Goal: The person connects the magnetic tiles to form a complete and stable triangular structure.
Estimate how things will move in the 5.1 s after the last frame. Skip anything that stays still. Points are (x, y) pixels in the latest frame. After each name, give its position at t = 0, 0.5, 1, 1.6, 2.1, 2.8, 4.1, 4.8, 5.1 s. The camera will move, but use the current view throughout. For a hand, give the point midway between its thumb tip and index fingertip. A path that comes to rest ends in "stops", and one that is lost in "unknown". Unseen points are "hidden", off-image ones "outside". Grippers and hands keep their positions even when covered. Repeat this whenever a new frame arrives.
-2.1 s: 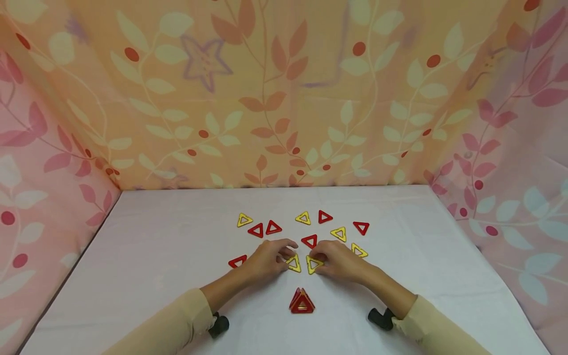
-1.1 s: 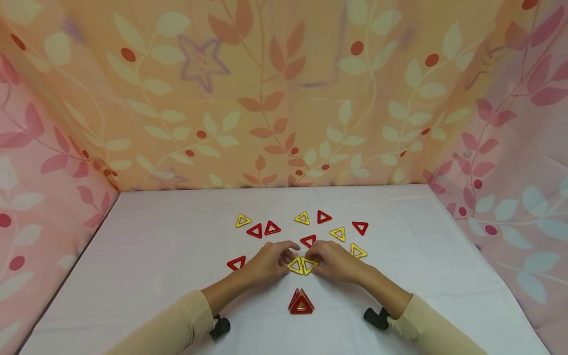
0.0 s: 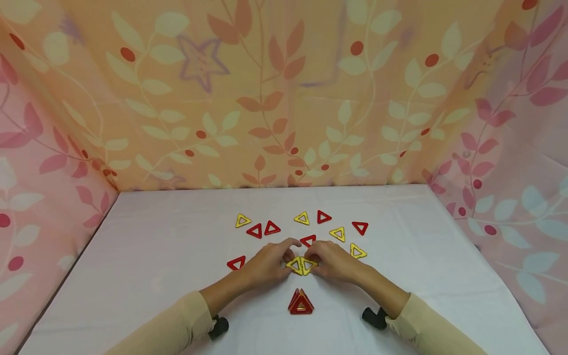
yellow and red triangle tile: (357, 251) (357, 251) (357, 251) (357, 251) (357, 252) (357, 253) (341, 264) (330, 271) (328, 272)
right hand: (305, 267) (305, 267) (305, 267) (305, 268) (321, 262) (359, 253) (342, 265) (331, 272) (330, 274)

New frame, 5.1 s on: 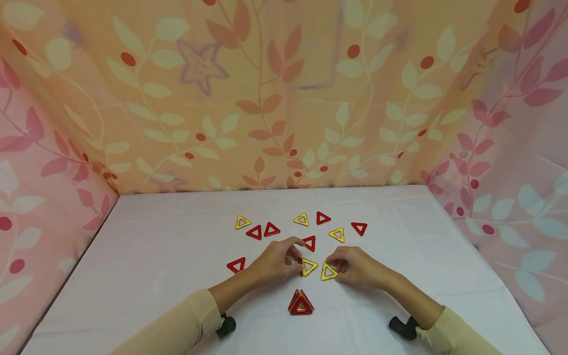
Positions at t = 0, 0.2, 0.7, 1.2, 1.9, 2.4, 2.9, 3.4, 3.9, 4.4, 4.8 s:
yellow and red triangle tile: (328, 272) (326, 273) (323, 275) (319, 275) (316, 276) (315, 275) (315, 274) (313, 271) stops
right hand: (329, 274) (328, 274) (325, 276) (322, 276) (318, 278) (317, 279) (319, 277) (317, 272) (313, 268) stops

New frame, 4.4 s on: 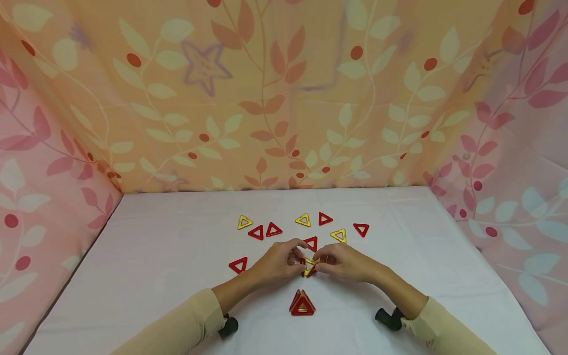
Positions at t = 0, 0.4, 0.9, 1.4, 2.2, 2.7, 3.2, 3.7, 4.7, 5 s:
yellow and red triangle tile: (340, 236) (340, 236) (340, 236) (340, 236) (340, 236) (340, 236) (340, 237) (339, 245) (327, 264) (324, 267)
right hand: (313, 269) (311, 267) (309, 267) (309, 270) (321, 250) (341, 231) (341, 237) (338, 246) (326, 263) (323, 267)

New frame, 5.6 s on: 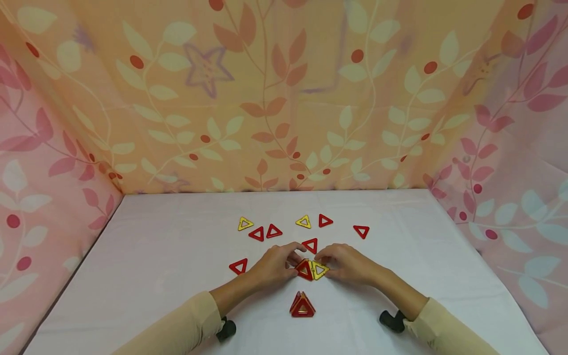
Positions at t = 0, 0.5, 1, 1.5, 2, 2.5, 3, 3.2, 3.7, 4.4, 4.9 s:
left hand: (303, 264) (303, 268) (302, 269) (302, 269) (303, 269) (303, 265) (304, 266) (304, 266) (304, 266) (282, 253) (249, 257)
right hand: (318, 270) (318, 270) (316, 266) (311, 266) (309, 267) (308, 270) (309, 271) (309, 271) (309, 272) (315, 249) (313, 246)

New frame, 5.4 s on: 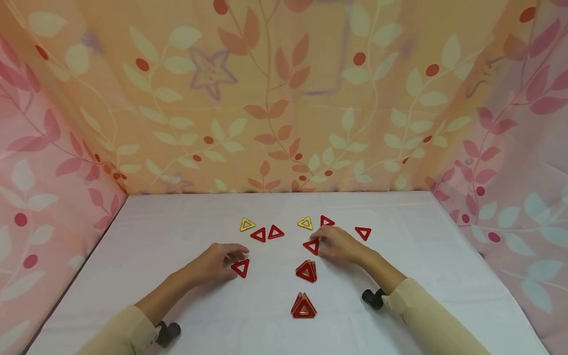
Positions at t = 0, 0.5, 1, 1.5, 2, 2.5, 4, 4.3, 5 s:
red triangle tile: (241, 267) (254, 262) (271, 255) (283, 250) (288, 248) (292, 247) (299, 246) stops
left hand: (241, 266) (257, 260) (272, 253) (284, 248) (289, 246) (293, 246) (299, 241) (299, 240) (305, 239)

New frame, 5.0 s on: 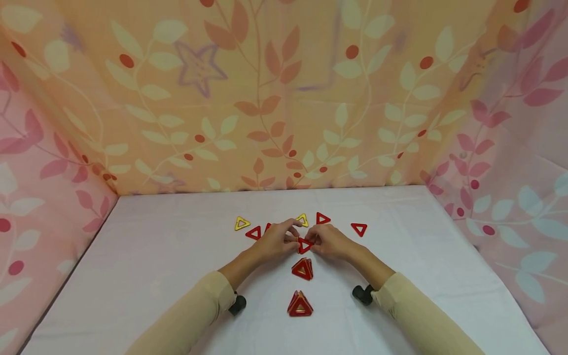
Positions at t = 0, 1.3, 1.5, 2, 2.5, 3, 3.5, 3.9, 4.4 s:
red triangle tile: (359, 229) (359, 229) (359, 229) (357, 229) (352, 233) (345, 236) (338, 240) (332, 244) (325, 249)
right hand: (307, 247) (362, 225) (362, 226) (359, 229) (354, 234) (346, 238) (339, 242) (333, 246) (326, 251)

